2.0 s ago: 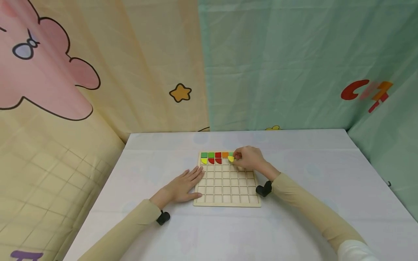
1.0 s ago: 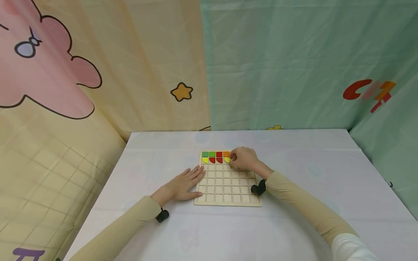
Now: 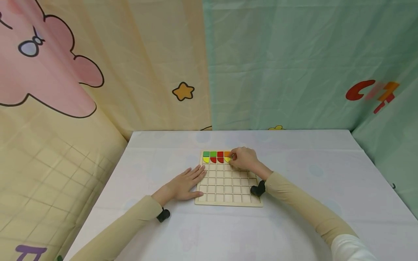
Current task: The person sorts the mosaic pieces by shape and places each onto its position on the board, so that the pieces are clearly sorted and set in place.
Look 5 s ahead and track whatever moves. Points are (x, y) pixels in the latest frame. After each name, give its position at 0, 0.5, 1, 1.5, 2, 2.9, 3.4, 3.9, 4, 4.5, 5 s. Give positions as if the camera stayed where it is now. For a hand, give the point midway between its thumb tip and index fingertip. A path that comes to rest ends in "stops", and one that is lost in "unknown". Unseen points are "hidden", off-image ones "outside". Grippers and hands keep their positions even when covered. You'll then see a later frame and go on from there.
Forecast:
right hand: (228, 161) (231, 160) (240, 159) (252, 161) (264, 163) (273, 174) (271, 184) (271, 192) (271, 192) (268, 187) (271, 187)

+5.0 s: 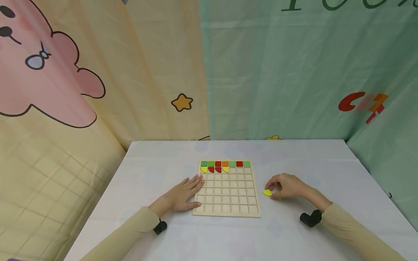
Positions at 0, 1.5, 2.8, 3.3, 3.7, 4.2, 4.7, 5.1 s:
yellow quarter-circle mosaic piece: (267, 193) (265, 188) (254, 175) (246, 172) (242, 170) (237, 169) (233, 169) (233, 169)
right hand: (268, 195) (268, 191) (255, 178) (248, 175) (244, 172) (238, 171) (235, 170) (234, 170)

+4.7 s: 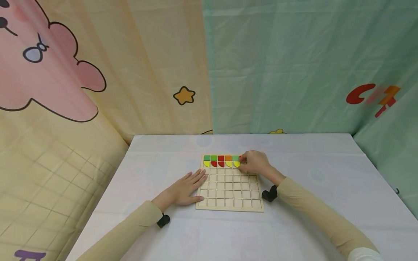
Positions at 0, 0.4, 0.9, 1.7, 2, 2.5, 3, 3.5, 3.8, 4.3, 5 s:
right hand: (238, 166) (237, 165) (237, 165) (243, 166) (249, 165) (261, 165) (273, 171) (278, 178) (280, 183) (283, 188) (283, 190)

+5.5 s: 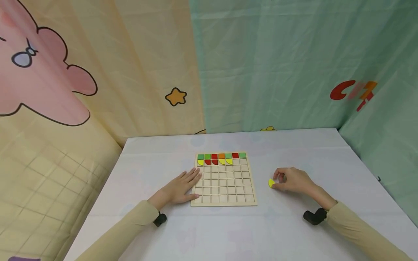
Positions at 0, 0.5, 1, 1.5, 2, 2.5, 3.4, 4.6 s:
yellow quarter-circle mosaic piece: (271, 183) (271, 182) (271, 182) (270, 181) (266, 178) (259, 173) (248, 165) (236, 161)
right hand: (273, 185) (272, 186) (272, 185) (272, 185) (269, 181) (262, 176) (249, 168) (238, 163)

